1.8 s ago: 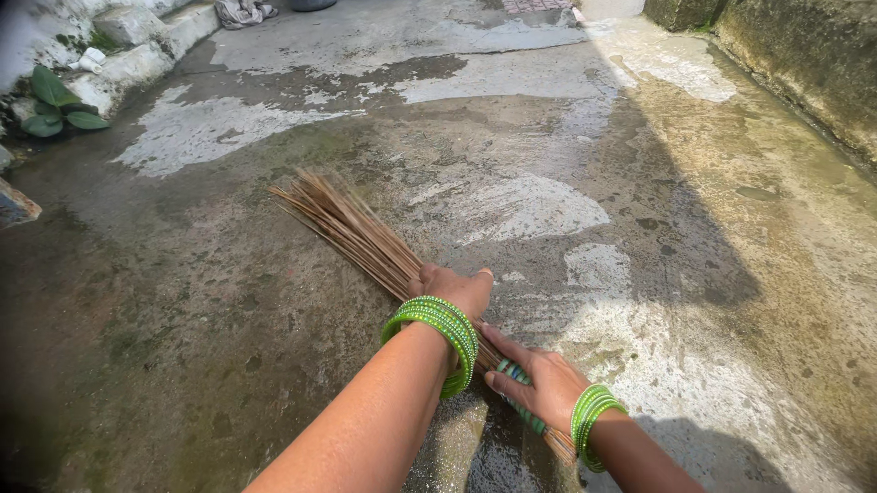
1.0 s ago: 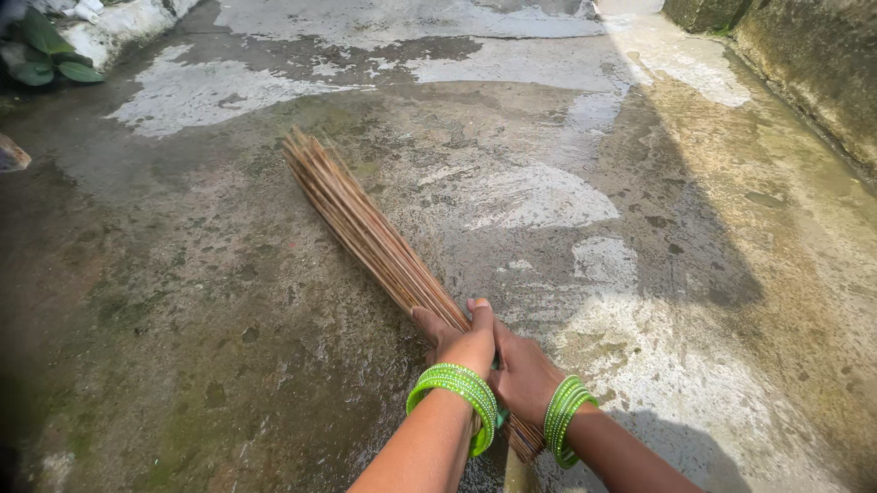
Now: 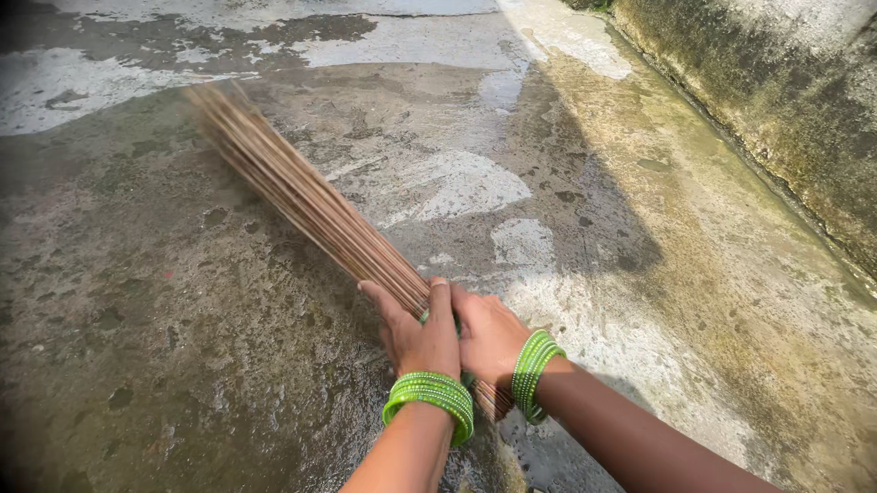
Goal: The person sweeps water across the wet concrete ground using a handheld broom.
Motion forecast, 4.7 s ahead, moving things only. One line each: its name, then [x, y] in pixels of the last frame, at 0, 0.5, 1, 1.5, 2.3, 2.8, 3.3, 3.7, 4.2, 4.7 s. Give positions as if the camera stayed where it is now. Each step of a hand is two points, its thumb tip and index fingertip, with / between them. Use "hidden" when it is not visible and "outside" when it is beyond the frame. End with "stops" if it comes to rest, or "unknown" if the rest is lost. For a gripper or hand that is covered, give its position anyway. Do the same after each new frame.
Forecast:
stick broom: [356, 249] [441, 231] [385, 206] [391, 217] [378, 220] [446, 209] [269, 236] [444, 175] [441, 215] [585, 197]
left hand: [450, 281]/[364, 278] [493, 281]/[431, 241] [437, 247]/[359, 235] [445, 258]/[380, 226] [443, 262]/[374, 243] [488, 261]/[427, 220] [324, 257]/[272, 274] [379, 234]/[334, 238] [472, 203]/[439, 191] [547, 234]/[515, 215]
right hand: [440, 335]/[442, 297] [469, 309]/[475, 276] [432, 285]/[435, 225] [418, 284]/[438, 259] [438, 316]/[465, 295] [464, 300]/[488, 284] [327, 329]/[339, 258] [432, 240]/[465, 218] [475, 293]/[498, 246] [583, 272]/[627, 244]

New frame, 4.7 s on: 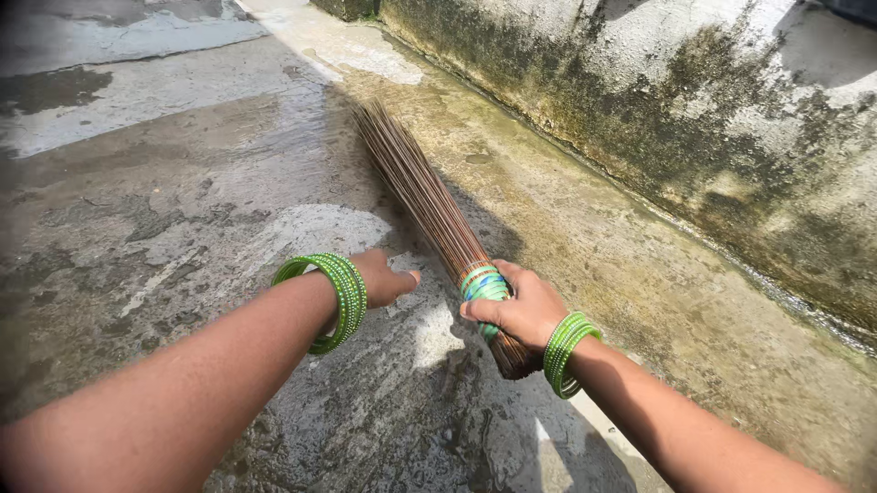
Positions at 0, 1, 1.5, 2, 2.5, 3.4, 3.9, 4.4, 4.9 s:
stick broom: [441, 230] [574, 322] [638, 313] [611, 356] [676, 376] outside outside outside outside
left hand: [417, 280]/[376, 264] [597, 349]/[564, 341] [641, 400]/[582, 426] [635, 426]/[557, 377] [678, 475]/[601, 385] outside outside outside outside
right hand: [468, 315]/[497, 262] [680, 470]/[686, 408] [698, 455]/[712, 418] outside/[629, 455] outside/[694, 484] outside outside outside outside

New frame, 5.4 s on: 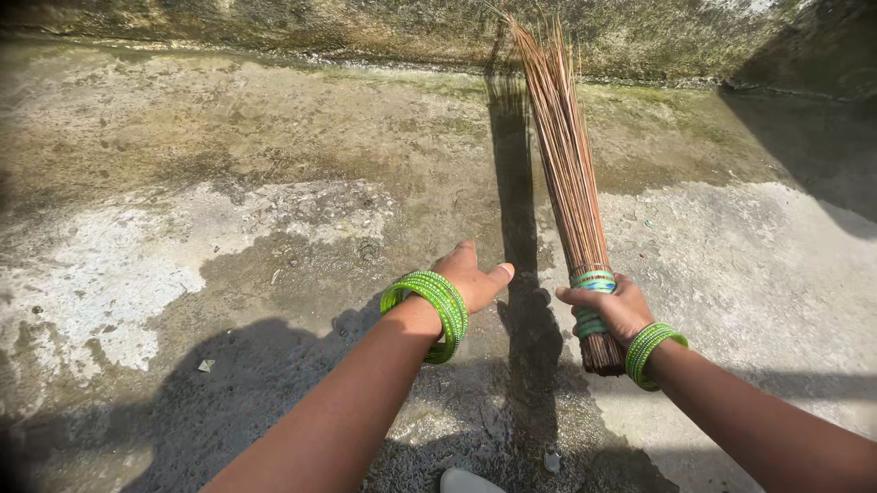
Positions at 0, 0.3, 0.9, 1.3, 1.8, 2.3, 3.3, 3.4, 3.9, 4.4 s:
stick broom: [573, 203] [500, 221] [240, 241] [42, 237] [116, 237] [166, 180] outside outside outside outside
left hand: [511, 270]/[463, 240] [436, 265]/[390, 243] [213, 287]/[156, 293] [112, 283]/[30, 285] [51, 278]/outside [36, 241]/outside outside outside outside outside
right hand: [568, 298]/[585, 283] [476, 295]/[490, 302] [192, 374]/[248, 344] [59, 320]/[70, 318] [121, 354]/[188, 314] [183, 291]/[236, 281] outside outside outside outside

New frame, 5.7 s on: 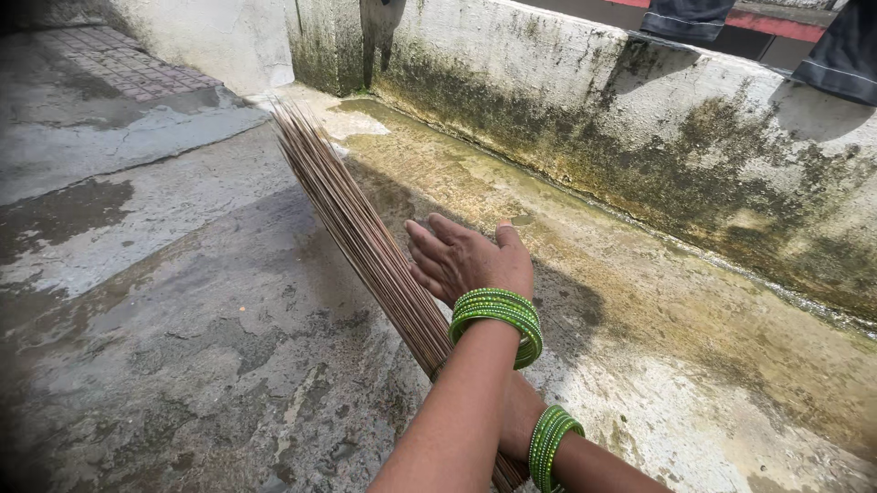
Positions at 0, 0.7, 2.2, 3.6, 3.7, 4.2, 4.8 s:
stick broom: [395, 288] [268, 350] [131, 384] [371, 283] [355, 313] [439, 277] [467, 280]
left hand: [498, 227]/[417, 215] [327, 314]/[259, 326] [79, 387]/outside [159, 331]/[57, 351] [190, 314]/[96, 331] [276, 268]/[201, 268] [392, 244]/[342, 238]
right hand: [452, 410]/[480, 371] [392, 432]/[413, 385] [226, 422]/[274, 379] [404, 319]/[432, 322] [417, 339]/[438, 335] [479, 307]/[500, 310] [527, 322]/[548, 321]

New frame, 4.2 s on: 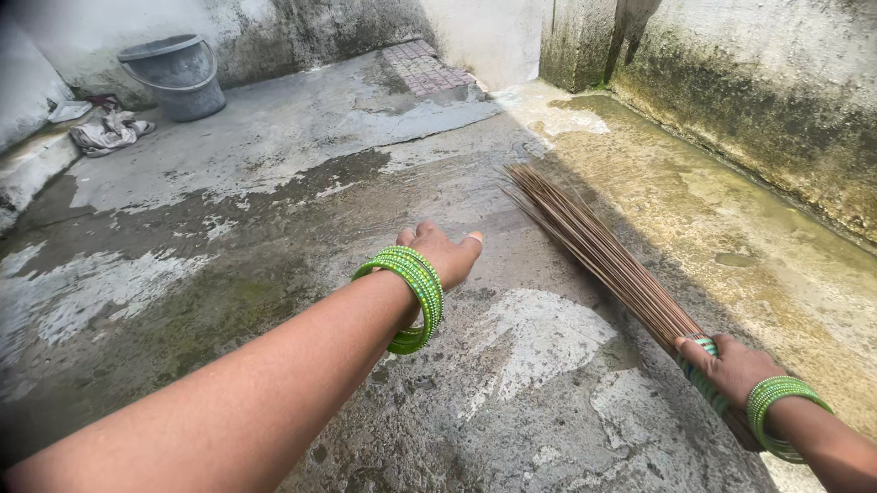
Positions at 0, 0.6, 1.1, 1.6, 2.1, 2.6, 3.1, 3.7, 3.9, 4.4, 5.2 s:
stick broom: [637, 294] [673, 308] [794, 283] [716, 305] outside outside [726, 354] [728, 333] [685, 362] [602, 278] [566, 304]
left hand: [480, 244]/[427, 231] [592, 246]/[542, 231] [667, 243]/[608, 231] [720, 293]/[655, 292] outside/[826, 408] outside [712, 388]/[661, 369] [700, 409]/[652, 363] [641, 412]/[611, 370] [617, 313]/[579, 309] [575, 354]/[553, 359]
right hand: [681, 343]/[711, 356] [749, 382]/[786, 393] [846, 324]/[841, 375] [684, 356]/[692, 368] [786, 488]/outside outside [662, 390]/[669, 408] [673, 405]/[685, 416] [611, 388]/[640, 423] [584, 324]/[590, 329] [539, 363]/[574, 370]

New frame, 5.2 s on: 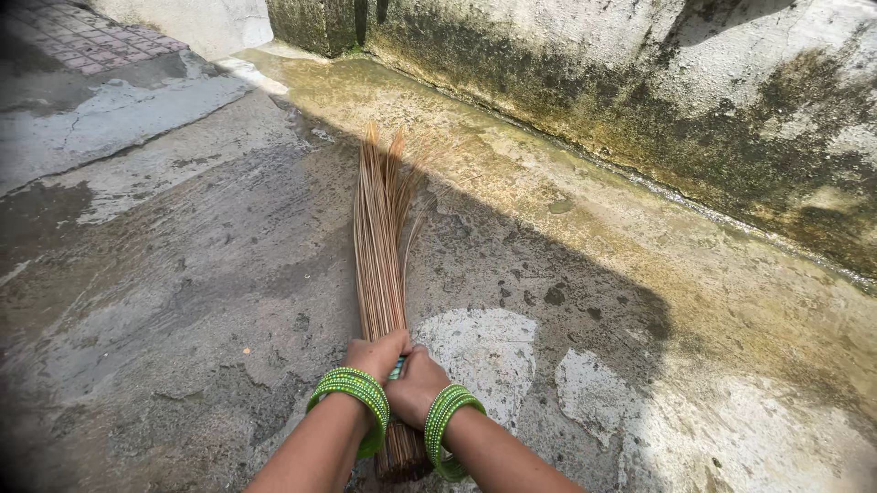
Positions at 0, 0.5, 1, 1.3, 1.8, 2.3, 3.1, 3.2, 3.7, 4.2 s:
stick broom: [381, 294] [381, 223] [363, 231] [330, 313] [438, 208] [284, 276] [373, 234] [363, 264] [412, 215] [430, 249]
left hand: [409, 348]/[387, 358] [450, 249]/[355, 255] [438, 221]/[356, 237] [406, 299]/[363, 317] [391, 272]/[374, 289] [369, 264]/[327, 281] [370, 248]/[332, 264] [377, 240]/[339, 255] [367, 225]/[321, 232] [421, 235]/[382, 238]
right hand: [374, 380]/[412, 362] [433, 314]/[466, 276] [452, 325]/[465, 276] [445, 364]/[455, 328] [476, 253]/[502, 243] [388, 319]/[405, 293] [426, 281]/[447, 276] [441, 308]/[458, 293] [441, 261]/[462, 264] [510, 302]/[526, 291]

